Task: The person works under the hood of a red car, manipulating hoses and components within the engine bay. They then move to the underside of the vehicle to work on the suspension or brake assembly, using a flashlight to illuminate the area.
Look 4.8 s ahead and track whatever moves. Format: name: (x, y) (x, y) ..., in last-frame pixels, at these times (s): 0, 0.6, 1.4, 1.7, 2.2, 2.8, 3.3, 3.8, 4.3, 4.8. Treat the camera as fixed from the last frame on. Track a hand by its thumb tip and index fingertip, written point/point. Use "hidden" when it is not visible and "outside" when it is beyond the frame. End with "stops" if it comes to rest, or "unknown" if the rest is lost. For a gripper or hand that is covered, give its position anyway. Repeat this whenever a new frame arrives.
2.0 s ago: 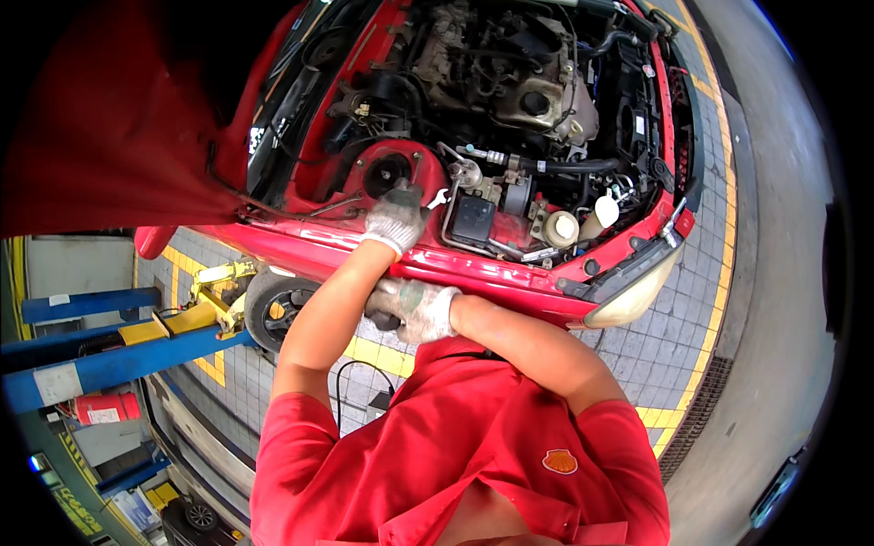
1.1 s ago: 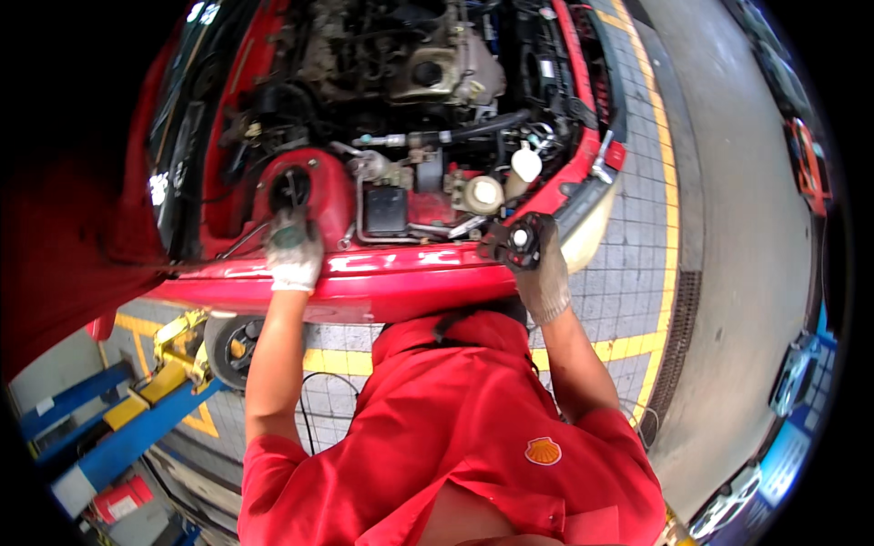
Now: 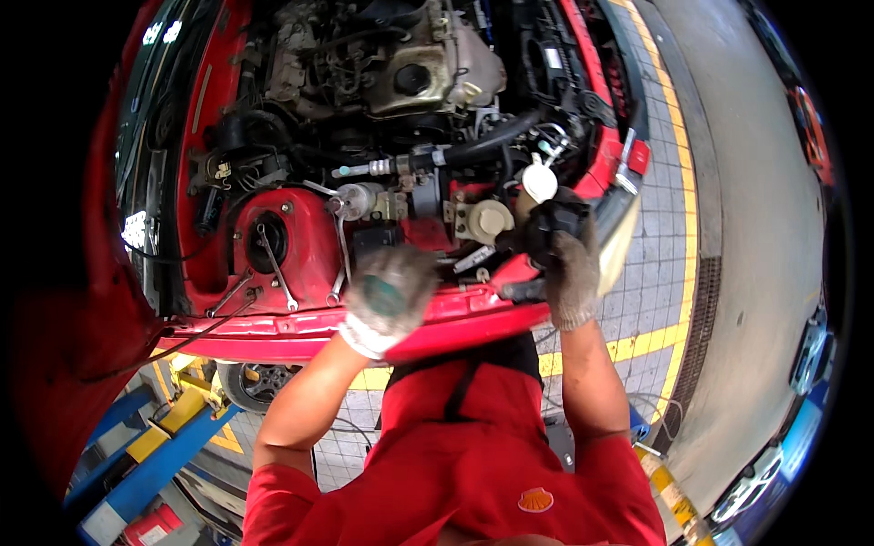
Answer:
black flashlight with strap: (553, 229) (498, 135) (516, 143) (507, 142) (477, 140) (447, 118) (384, 161) (384, 151) (395, 157) (388, 146)
left hand: (431, 283)/(435, 264) (497, 308)/(504, 289) (483, 326)/(488, 305) (476, 325)/(483, 303) (477, 306)/(479, 278) (484, 296)/(482, 276) (492, 290)/(492, 273) (488, 272)/(488, 257) (478, 256)/(478, 244) (477, 258)/(478, 245)
right hand: (554, 233)/(564, 191) (486, 151)/(506, 98) (503, 161)/(523, 115) (496, 166)/(520, 114) (468, 171)/(467, 127) (447, 141)/(443, 100) (394, 171)/(374, 158) (393, 163)/(372, 137) (398, 173)/(386, 160) (394, 159)/(380, 133)

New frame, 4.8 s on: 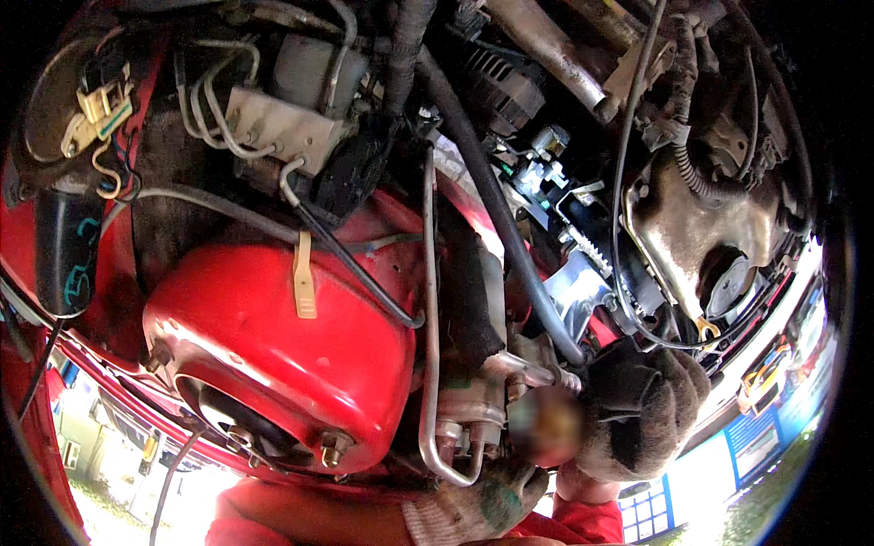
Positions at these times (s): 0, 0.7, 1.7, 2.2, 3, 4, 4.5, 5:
black flashlight with strap: (610, 396) (658, 451) (654, 441) (659, 452) (646, 449) (623, 467) (614, 476) (628, 499)
left hand: (526, 501)/(535, 476) (509, 509)/(518, 487) (507, 504)/(509, 486) (493, 499)/(503, 473) (479, 485)/(489, 458) (481, 487)/(501, 462) (498, 498)/(521, 476) (501, 477)/(521, 458)
right hand: (588, 391)/(632, 373) (638, 422)/(665, 400) (634, 432)/(671, 410) (640, 453)/(687, 426) (627, 450)/(660, 435) (602, 466)/(625, 463) (599, 472)/(621, 476) (613, 490)/(669, 502)

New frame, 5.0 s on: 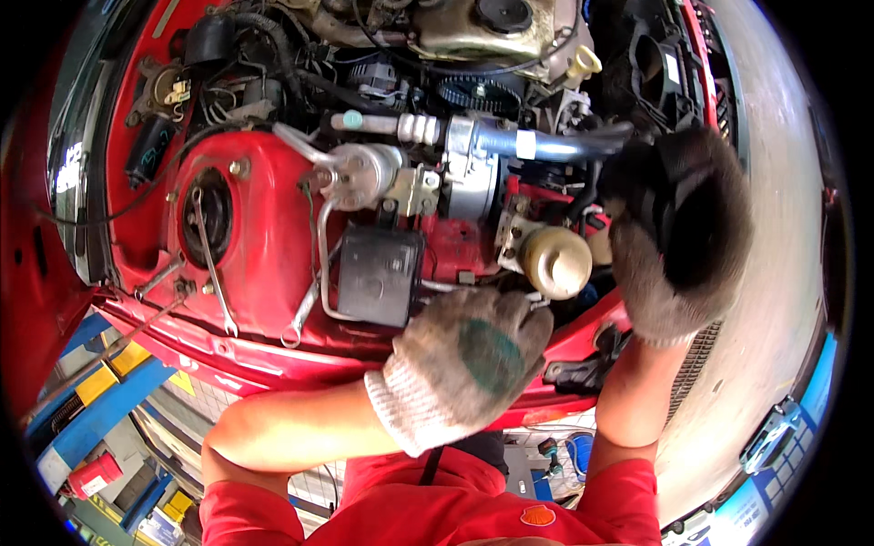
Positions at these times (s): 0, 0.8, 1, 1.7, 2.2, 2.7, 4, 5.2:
black flashlight with strap: (662, 198) (480, 482) (472, 471) (339, 400) (327, 332) (356, 276) (356, 271) (375, 251)
left hand: (529, 360)/(534, 315) (486, 354)/(494, 309) (457, 466)/(467, 442) (340, 412)/(325, 384) (325, 347)/(331, 315) (363, 279)/(346, 272) (365, 278)/(338, 257) (372, 261)/(350, 233)
right hand: (636, 215)/(695, 126) (477, 501)/(494, 463) (465, 476)/(482, 448) (335, 402)/(342, 384) (477, 207)/(489, 197) (522, 152)/(516, 131) (520, 152)/(512, 130) (502, 142)/(498, 126)

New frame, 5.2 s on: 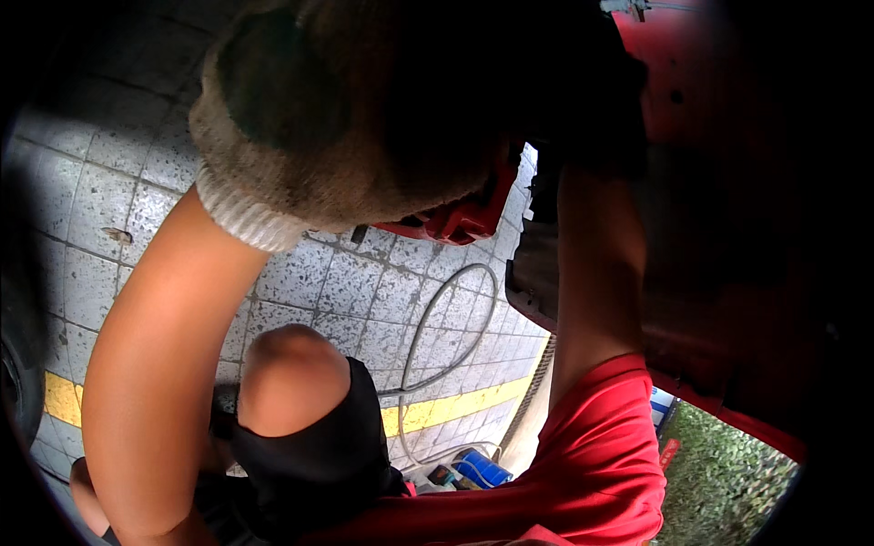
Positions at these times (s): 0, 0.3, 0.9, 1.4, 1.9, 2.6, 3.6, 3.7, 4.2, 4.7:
black flashlight with strap: (533, 82) (514, 85) (528, 94) (520, 81) (510, 75) (504, 78) (556, 101) (609, 159) (553, 127) (562, 122)
left hand: (429, 121)/(420, 1) (463, 151)/(490, 15) (510, 127)/outside (481, 169)/(497, 3) (508, 150)/(477, 1) (490, 109)/(472, 4) (498, 115)/(480, 59) (512, 128)/(480, 84) (516, 123)/(509, 45) (524, 116)/(526, 43)

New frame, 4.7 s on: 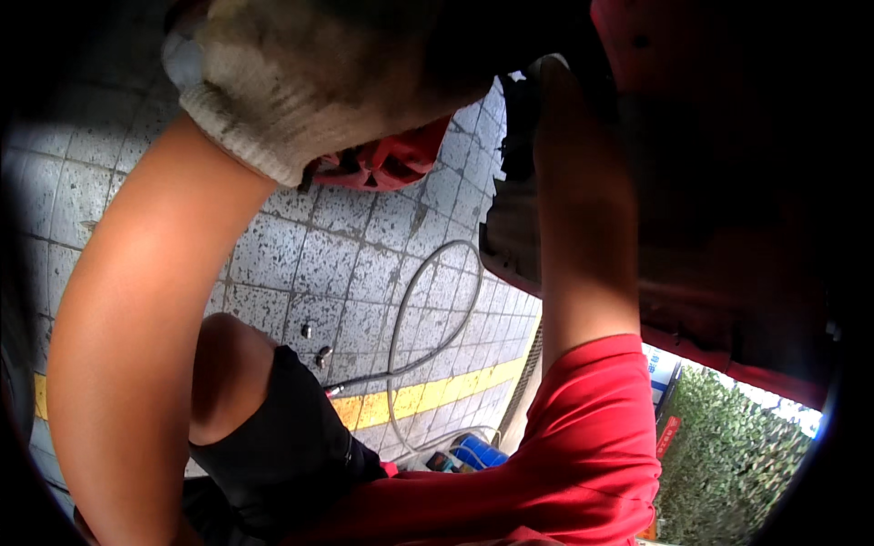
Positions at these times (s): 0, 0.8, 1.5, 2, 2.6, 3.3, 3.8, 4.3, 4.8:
black flashlight with strap: (498, 34) (502, 32) (535, 62) (530, 76) (538, 78) (510, 75) (515, 85) (498, 55) (496, 84)
left hand: (456, 36)/outside (434, 48)/outside (480, 70)/(470, 21) (471, 128)/(493, 31) (483, 120)/(496, 20) (488, 66)/(480, 29) (472, 69)/(472, 38) (476, 96)/(474, 22) (472, 94)/(443, 24)
right hand: (514, 57)/(537, 42) (508, 57)/(536, 43) (504, 55)/(538, 45) (500, 62)/(537, 55) (498, 58)/(539, 52) (489, 53)/(527, 47) (492, 58)/(526, 52) (432, 53)/(466, 42) (337, 234)/(345, 222)

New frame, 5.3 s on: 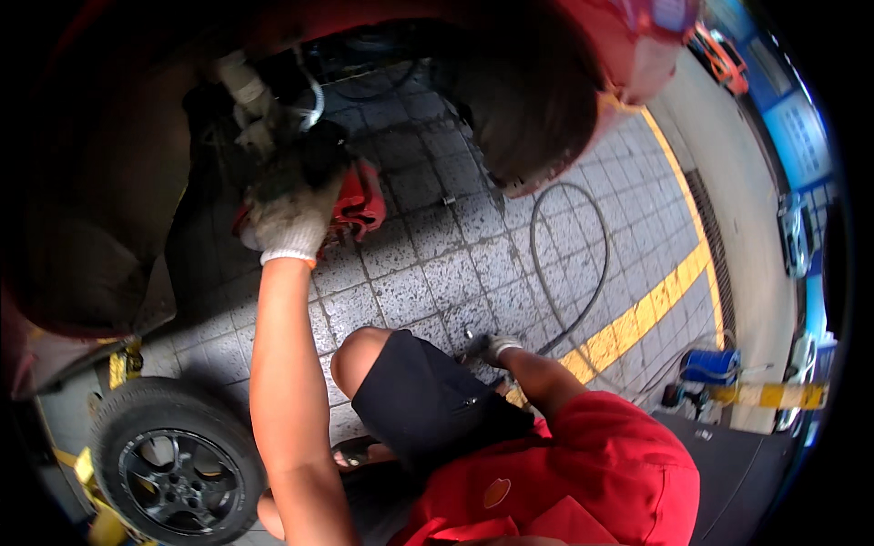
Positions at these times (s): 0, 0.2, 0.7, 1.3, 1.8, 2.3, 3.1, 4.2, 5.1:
black flashlight with strap: (321, 150) (320, 153) (303, 158) (330, 152) (295, 271) outside hidden hidden outside
left hand: (340, 167)/(285, 146) (344, 163)/(296, 146) (321, 174)/(269, 153) (344, 172)/(295, 142) (328, 210)/(308, 192) unknown
right hand: (482, 352)/(488, 343) (487, 362)/(495, 349) (470, 361)/(493, 345) (414, 262)/(418, 249) (452, 274)/(460, 267) (600, 459)/(606, 454) (734, 326)/(721, 332) unknown

